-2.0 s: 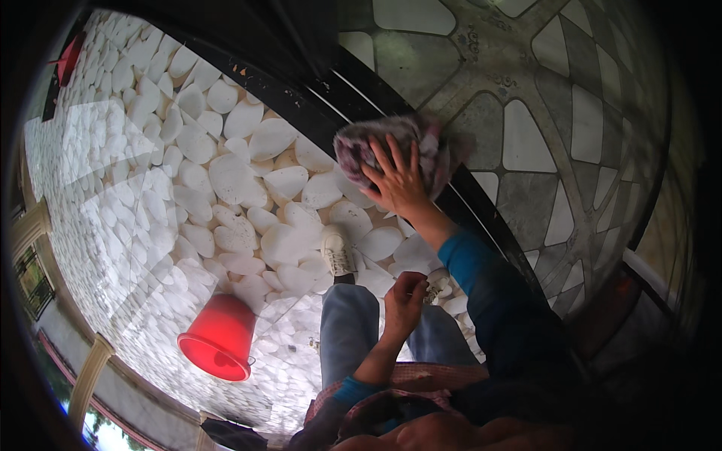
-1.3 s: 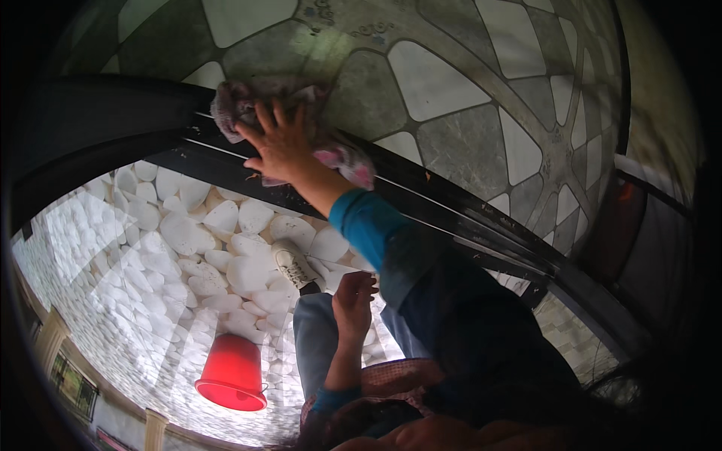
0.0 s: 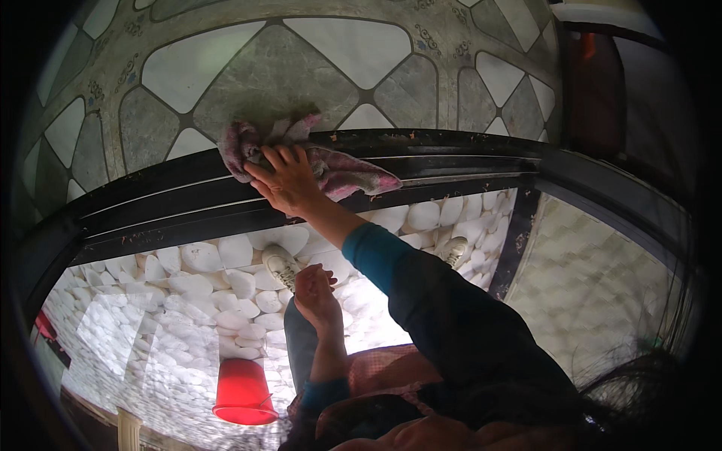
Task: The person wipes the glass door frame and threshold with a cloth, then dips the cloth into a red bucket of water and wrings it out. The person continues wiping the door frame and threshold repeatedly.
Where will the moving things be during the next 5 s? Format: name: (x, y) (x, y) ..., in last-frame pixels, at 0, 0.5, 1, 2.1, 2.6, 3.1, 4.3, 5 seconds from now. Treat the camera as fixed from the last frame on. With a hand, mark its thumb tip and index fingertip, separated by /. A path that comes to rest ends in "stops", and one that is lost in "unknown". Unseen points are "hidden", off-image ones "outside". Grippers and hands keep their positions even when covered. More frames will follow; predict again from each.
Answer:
pink-grey cleaning cloth: (296, 160) (470, 148) (363, 162) (420, 159) (504, 164) (375, 160) (262, 173) (347, 168)
left hand: (319, 271)/(320, 266) (368, 275)/(367, 271) (369, 265)/(367, 261) (381, 260)/(380, 256) (381, 264)/(379, 260) (362, 270)/(362, 266) (279, 212)/(262, 181) (333, 204)/(332, 178)
right hand: (258, 188)/(252, 167) (458, 157)/(459, 144) (326, 189)/(326, 163) (390, 181)/(403, 160) (490, 173)/(500, 161) (362, 194)/(357, 176) (287, 217)/(269, 212) (358, 211)/(339, 205)

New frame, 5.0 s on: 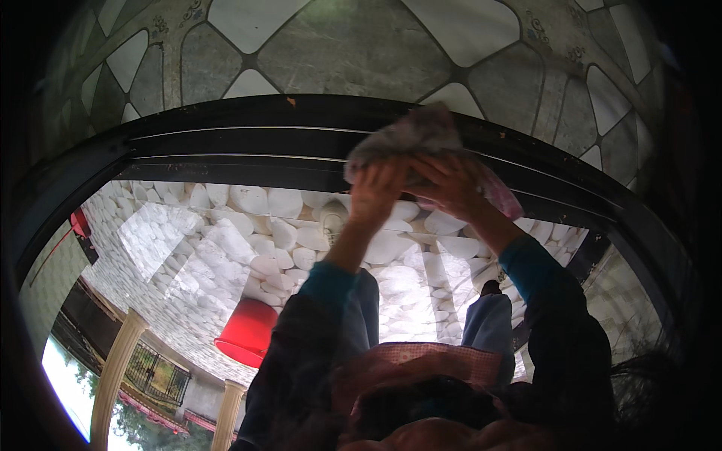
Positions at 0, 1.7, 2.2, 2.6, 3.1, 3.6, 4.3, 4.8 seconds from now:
pink-grey cleaning cloth: (423, 149) (571, 176) (606, 186) (609, 187) (608, 188) (608, 193) (607, 199) (605, 201)
left hand: (397, 184)/(404, 156) (564, 206)/(574, 182) (596, 207)/(609, 193) (599, 202)/(610, 194) (598, 205)/(609, 200) (597, 199)/(610, 200) (596, 216)/(608, 213) (586, 216)/(603, 215)
right hand: (423, 199)/(403, 187) (566, 196)/(574, 178) (598, 201)/(611, 190) (596, 199)/(608, 194) (597, 209)/(608, 202) (594, 208)/(605, 203) (590, 218)/(602, 215) (587, 221)/(602, 216)

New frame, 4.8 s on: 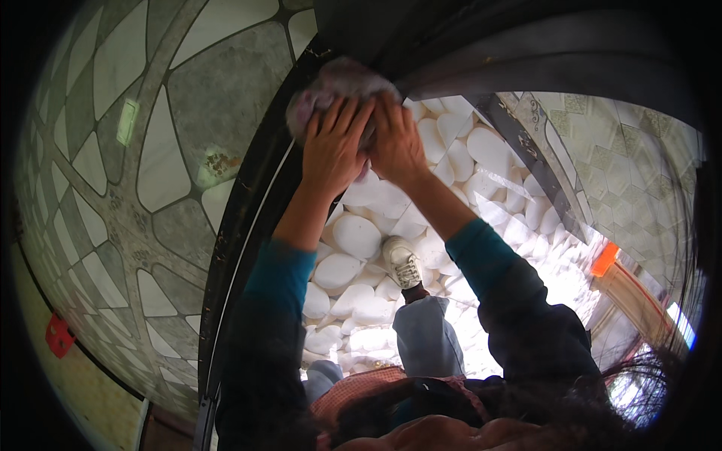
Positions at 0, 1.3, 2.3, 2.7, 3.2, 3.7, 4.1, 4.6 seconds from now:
pink-grey cleaning cloth: (342, 96) (309, 180) (249, 299) (270, 374) (249, 306) (227, 337) (215, 356) (211, 377)
left hand: (358, 146)/(366, 105) (330, 225)/(315, 199) (272, 323)/(264, 313) (261, 374)/(266, 350) (257, 355)/(256, 338) (241, 369)/(238, 356) (229, 366)/(216, 365) (215, 387)/(211, 388)
right hand: (372, 141)/(371, 105) (341, 202)/(332, 185) (276, 316)/(271, 311) (271, 395)/(244, 380) (269, 305)/(243, 283) (263, 343)/(241, 347) (243, 364)/(228, 364) (229, 388)/(219, 387)

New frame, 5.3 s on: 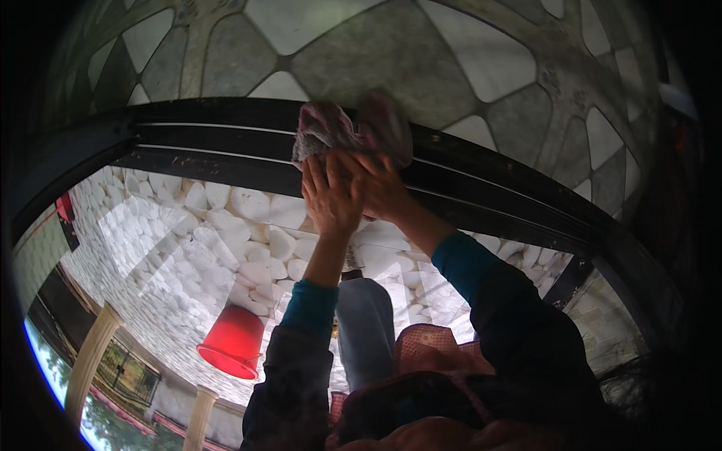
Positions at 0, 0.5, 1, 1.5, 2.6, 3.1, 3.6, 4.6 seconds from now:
pink-grey cleaning cloth: (350, 135) (539, 198) (582, 226) (565, 210) (599, 242) hidden hidden (600, 228)
left hand: (360, 176)/(329, 150) (536, 233)/(531, 205) (576, 252)/(580, 237) (555, 278)/(557, 271) (560, 278)/(563, 274) (568, 277)/(569, 269) (565, 276)/(566, 268) (569, 272)/(572, 269)
right hand: (345, 191)/(335, 167) (522, 234)/(522, 219) (563, 249)/(570, 235) (551, 221)/(564, 203) (591, 233)/(595, 224) (596, 216)/(603, 206) (595, 222)/(599, 218) (588, 226)/(602, 220)

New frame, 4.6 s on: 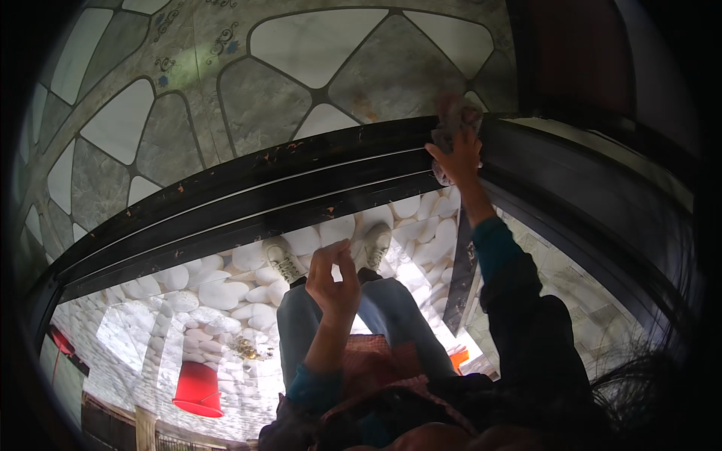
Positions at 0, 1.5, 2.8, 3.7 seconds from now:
pink-grey cleaning cloth: (456, 138) (469, 167) (478, 172) hidden
left hand: (341, 250)/(344, 244) (340, 244)/(342, 239) (338, 269)/(340, 263) (370, 253)/(374, 246)
right hand: (430, 146)/(457, 125) (457, 188)/(463, 179) (461, 189)/(469, 181) unknown

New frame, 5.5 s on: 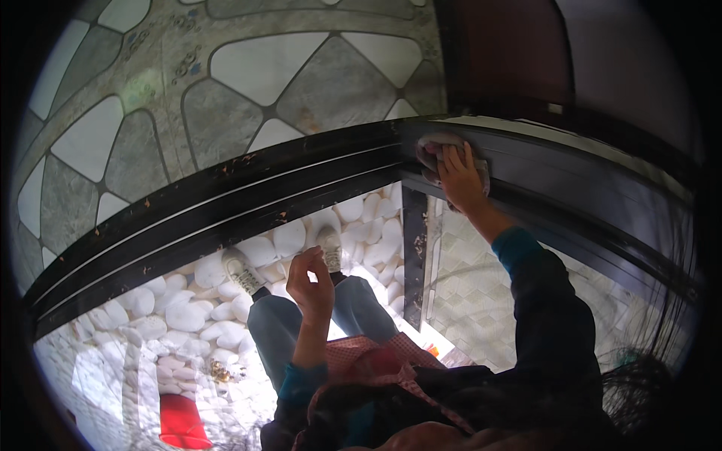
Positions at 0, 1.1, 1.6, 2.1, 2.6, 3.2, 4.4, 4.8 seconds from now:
pink-grey cleaning cloth: (448, 161) (370, 177) (232, 250) (223, 192) (97, 266) (65, 270) (275, 186) (360, 166)
left hand: (316, 257)/(316, 250) (323, 263)/(323, 256) (278, 282)/(272, 278) (242, 302)/(231, 299) (183, 313)/(171, 313) (154, 323)/(147, 322) (270, 305)/(263, 305) (348, 271)/(345, 265)
right hand: (443, 176)/(443, 161) (355, 190)/(379, 170) (252, 243)/(233, 221) (243, 223)/(217, 207) (106, 272)/(88, 275) (59, 285)/(49, 286) (292, 201)/(271, 203) (370, 181)/(356, 178)

